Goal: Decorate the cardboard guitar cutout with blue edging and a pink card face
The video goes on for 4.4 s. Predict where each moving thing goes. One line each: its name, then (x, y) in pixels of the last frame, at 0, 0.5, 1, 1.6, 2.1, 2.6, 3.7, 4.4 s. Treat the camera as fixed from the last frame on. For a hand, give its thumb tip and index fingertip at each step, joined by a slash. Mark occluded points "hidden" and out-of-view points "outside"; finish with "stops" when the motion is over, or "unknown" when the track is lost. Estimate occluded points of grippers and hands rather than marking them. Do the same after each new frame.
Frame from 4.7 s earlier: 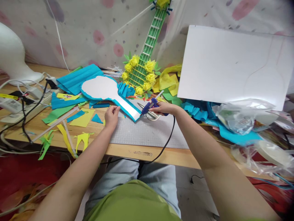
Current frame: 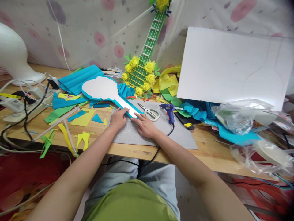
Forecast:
white cardboard guitar cutout with blue edging: (108, 94) (109, 94) (110, 93) (111, 94) (120, 90) (115, 95) stops
dark blue hot glue gun: (169, 110) (169, 110) (169, 110) (169, 110) (169, 110) (169, 109) (159, 112) (155, 113)
left hand: (123, 116)/(129, 110) (123, 116)/(129, 109) (125, 115)/(133, 106) (122, 112)/(130, 112) (125, 110)/(129, 114) (127, 114)/(133, 115) (119, 107)/(117, 104) (123, 109)/(119, 104)
right hand: (139, 126)/(131, 120) (139, 126)/(131, 120) (152, 117)/(150, 115) (153, 115)/(151, 115) (152, 115)/(151, 115) (163, 118)/(165, 122) (157, 114)/(158, 121) (153, 116)/(159, 122)

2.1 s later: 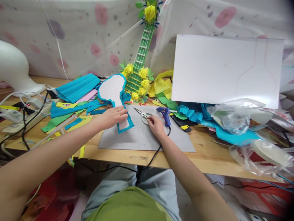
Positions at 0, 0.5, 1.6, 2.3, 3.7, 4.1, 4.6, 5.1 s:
white cardboard guitar cutout with blue edging: (115, 96) (111, 101) stops
dark blue hot glue gun: (165, 114) (164, 113) (154, 116) (150, 117) (142, 110) (139, 108) (138, 106) (136, 104)
left hand: (120, 116)/(125, 120) (123, 120)/(129, 120) (115, 113)/(113, 110) (119, 115)/(115, 110) stops
right hand: (148, 119)/(147, 119) (158, 122)/(161, 126) (152, 118)/(154, 125) (148, 120)/(154, 126) (139, 112)/(147, 119) (137, 110)/(144, 115) (134, 107)/(141, 113) (131, 105)/(139, 111)

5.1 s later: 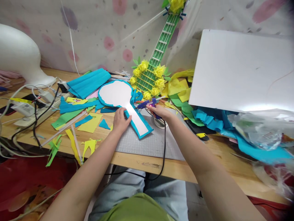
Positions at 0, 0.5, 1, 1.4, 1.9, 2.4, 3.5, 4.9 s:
white cardboard guitar cutout with blue edging: (123, 101) (122, 101) (123, 101) (123, 101) (123, 101) (123, 100) (124, 101) (112, 111)
dark blue hot glue gun: (150, 105) (145, 101) (146, 101) (150, 105) (152, 107) (178, 115) (182, 116) (182, 116)
left hand: (130, 116)/(127, 110) (130, 116)/(127, 110) (130, 116)/(127, 110) (130, 116)/(127, 110) (130, 116)/(127, 110) (124, 115)/(127, 108) (134, 125)/(143, 119) (146, 132)/(150, 118)
right hand: (145, 106)/(153, 113) (141, 102)/(145, 108) (142, 102)/(146, 109) (145, 106)/(150, 112) (148, 109)/(154, 115) (174, 116)/(172, 122) (150, 130)/(151, 125) (162, 123)/(161, 122)

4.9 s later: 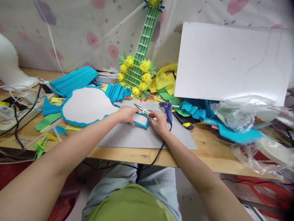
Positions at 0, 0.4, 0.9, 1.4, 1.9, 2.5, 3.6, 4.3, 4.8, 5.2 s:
white cardboard guitar cutout with blue edging: (99, 109) (99, 109) (102, 107) (101, 106) (103, 105) (103, 105) (102, 105) (101, 107) (92, 117) (93, 120)
left hand: (135, 126)/(138, 113) (135, 126)/(137, 114) (133, 126)/(143, 114) (134, 124)/(143, 115) (134, 124)/(141, 115) (124, 119)/(125, 110) (123, 117)/(127, 105) (121, 119)/(122, 110) (122, 121)/(119, 111) (126, 123)/(131, 112)
right hand: (149, 117)/(148, 116) (149, 118)/(147, 118) (150, 120)/(145, 120) (144, 120)/(142, 112) (147, 116)/(145, 110) (130, 113)/(130, 107) (125, 113)/(125, 103) (124, 115)/(124, 105) (138, 116)/(134, 111) (148, 114)/(146, 111)

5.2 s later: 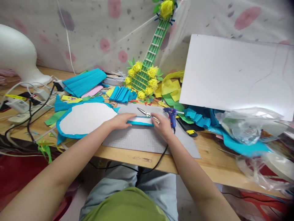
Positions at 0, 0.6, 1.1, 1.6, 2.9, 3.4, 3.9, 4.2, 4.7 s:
dark blue hot glue gun: (171, 114) (171, 113) (162, 110) (132, 108) (138, 109) (145, 110) (151, 110) (156, 110) (156, 110)
left hand: (130, 124)/(136, 114) (132, 120)/(137, 111) (117, 104)/(122, 99) (112, 111)/(120, 104) (113, 111)/(122, 109) stops
right hand: (152, 118)/(150, 114) (166, 115)/(170, 116) (157, 113)/(157, 116) (128, 111)/(132, 111) (134, 112)/(138, 111) (142, 112)/(146, 113) (148, 113)/(152, 115) (152, 114)/(156, 116) (152, 113)/(155, 115)

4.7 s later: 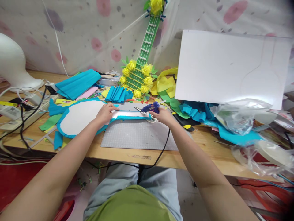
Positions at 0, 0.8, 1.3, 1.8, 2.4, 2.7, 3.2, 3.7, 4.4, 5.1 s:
dark blue hot glue gun: (152, 108) (161, 108) (167, 108) (171, 111) stops
left hand: (111, 112)/(119, 110) (111, 112)/(118, 109) (110, 112)/(118, 108) (134, 119)/(133, 107) (145, 120)/(144, 107) (144, 122)/(145, 107) (145, 122)/(142, 113) (144, 122)/(144, 110) (143, 122)/(148, 114) (144, 121)/(147, 108)
right hand: (149, 111)/(152, 113) (158, 111)/(162, 113) (163, 111)/(166, 115) (168, 114)/(175, 113) (151, 110)/(148, 106) (150, 111)/(149, 109) (150, 112)/(149, 112) (155, 117)/(151, 111) (158, 118)/(152, 113) (152, 120)/(148, 113)

